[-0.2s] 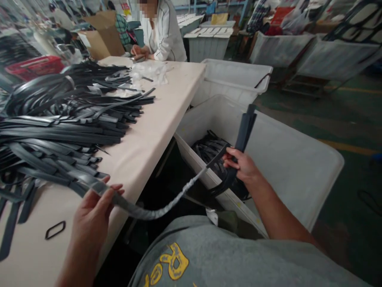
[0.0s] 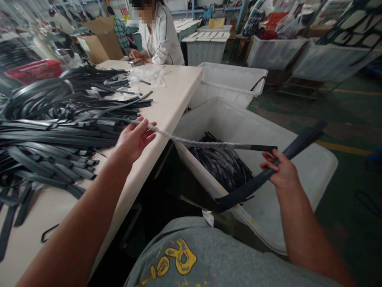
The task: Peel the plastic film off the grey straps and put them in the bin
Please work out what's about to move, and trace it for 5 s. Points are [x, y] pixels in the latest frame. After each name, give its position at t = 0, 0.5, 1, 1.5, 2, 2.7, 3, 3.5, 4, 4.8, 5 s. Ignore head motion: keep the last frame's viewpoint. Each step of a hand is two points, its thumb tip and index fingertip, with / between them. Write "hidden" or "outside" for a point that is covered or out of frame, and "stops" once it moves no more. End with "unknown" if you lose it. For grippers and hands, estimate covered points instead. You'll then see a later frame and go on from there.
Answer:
bunch of dark grey straps: [240, 153] [250, 165] [124, 190] [83, 239] [99, 174] [107, 171] [99, 170] [93, 178] [94, 178] [91, 173] [71, 207]
grey strap in plastic film: [197, 143] [214, 155] hidden hidden hidden hidden hidden hidden hidden hidden hidden
clear plastic film sleeve: hidden hidden hidden hidden hidden hidden outside [2, 218] [7, 206] outside outside
left hand: [147, 120]/[146, 120] [157, 166]/[156, 163] [115, 208]/[128, 204] [44, 270]/[78, 251] outside outside outside outside outside [18, 220]/[30, 217] [41, 261]/[50, 256]

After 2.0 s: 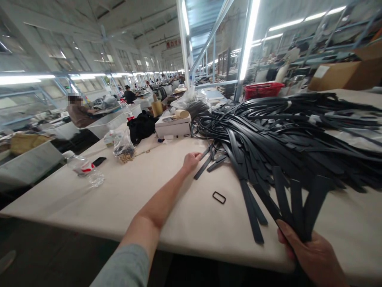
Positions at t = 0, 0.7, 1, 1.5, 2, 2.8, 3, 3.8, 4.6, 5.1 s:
bunch of dark grey straps: [297, 214] [300, 217] [303, 212] [292, 214] [294, 215] [302, 212] [280, 228] [257, 238] [269, 228] outside
grey strap in plastic film: hidden hidden hidden hidden hidden hidden hidden [231, 235] [239, 221] [276, 276]
clear plastic film sleeve: hidden hidden [207, 152] [211, 164] [217, 161] [225, 167] [225, 193] [233, 262] [237, 236] [238, 205]
left hand: [203, 154]/[204, 156] [200, 145]/[198, 147] [200, 154]/[198, 155] [175, 189]/[173, 179] [170, 168]/[167, 172] [238, 187]/[237, 189] [238, 235]/[240, 237] [232, 267]/[232, 274] [259, 283]/[255, 286] [242, 214]/[242, 221]
right hand: [277, 220]/[283, 241] [280, 222]/[281, 241] [280, 221]/[280, 235] [277, 227]/[277, 237] [277, 226]/[279, 239] [291, 224]/[277, 229] [276, 232]/[256, 235] [251, 256]/[240, 261] [260, 247]/[249, 239] outside

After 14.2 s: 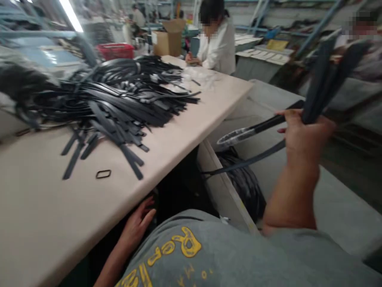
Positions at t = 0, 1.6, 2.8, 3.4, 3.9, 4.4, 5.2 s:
bunch of dark grey straps: [319, 92] hidden [139, 170] [152, 152] [161, 140] stops
grey strap in plastic film: [251, 131] [240, 172] hidden hidden hidden hidden hidden
left hand: [155, 208]/[155, 198] [160, 215]/[160, 206] [107, 200]/[122, 193] unknown

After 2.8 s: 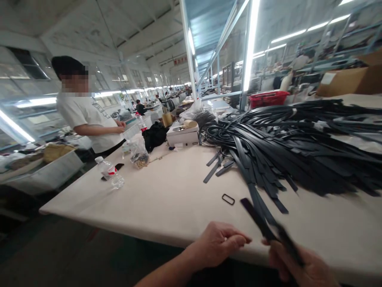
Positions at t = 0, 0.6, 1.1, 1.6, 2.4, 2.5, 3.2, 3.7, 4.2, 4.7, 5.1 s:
bunch of dark grey straps: [279, 235] [304, 226] [323, 218] [320, 219] [321, 218] [319, 218] [317, 212] [316, 212] [321, 217] [237, 220] [254, 219]
clear plastic film sleeve: hidden hidden hidden hidden hidden hidden hidden [201, 208] [208, 215] [226, 233] [236, 239]

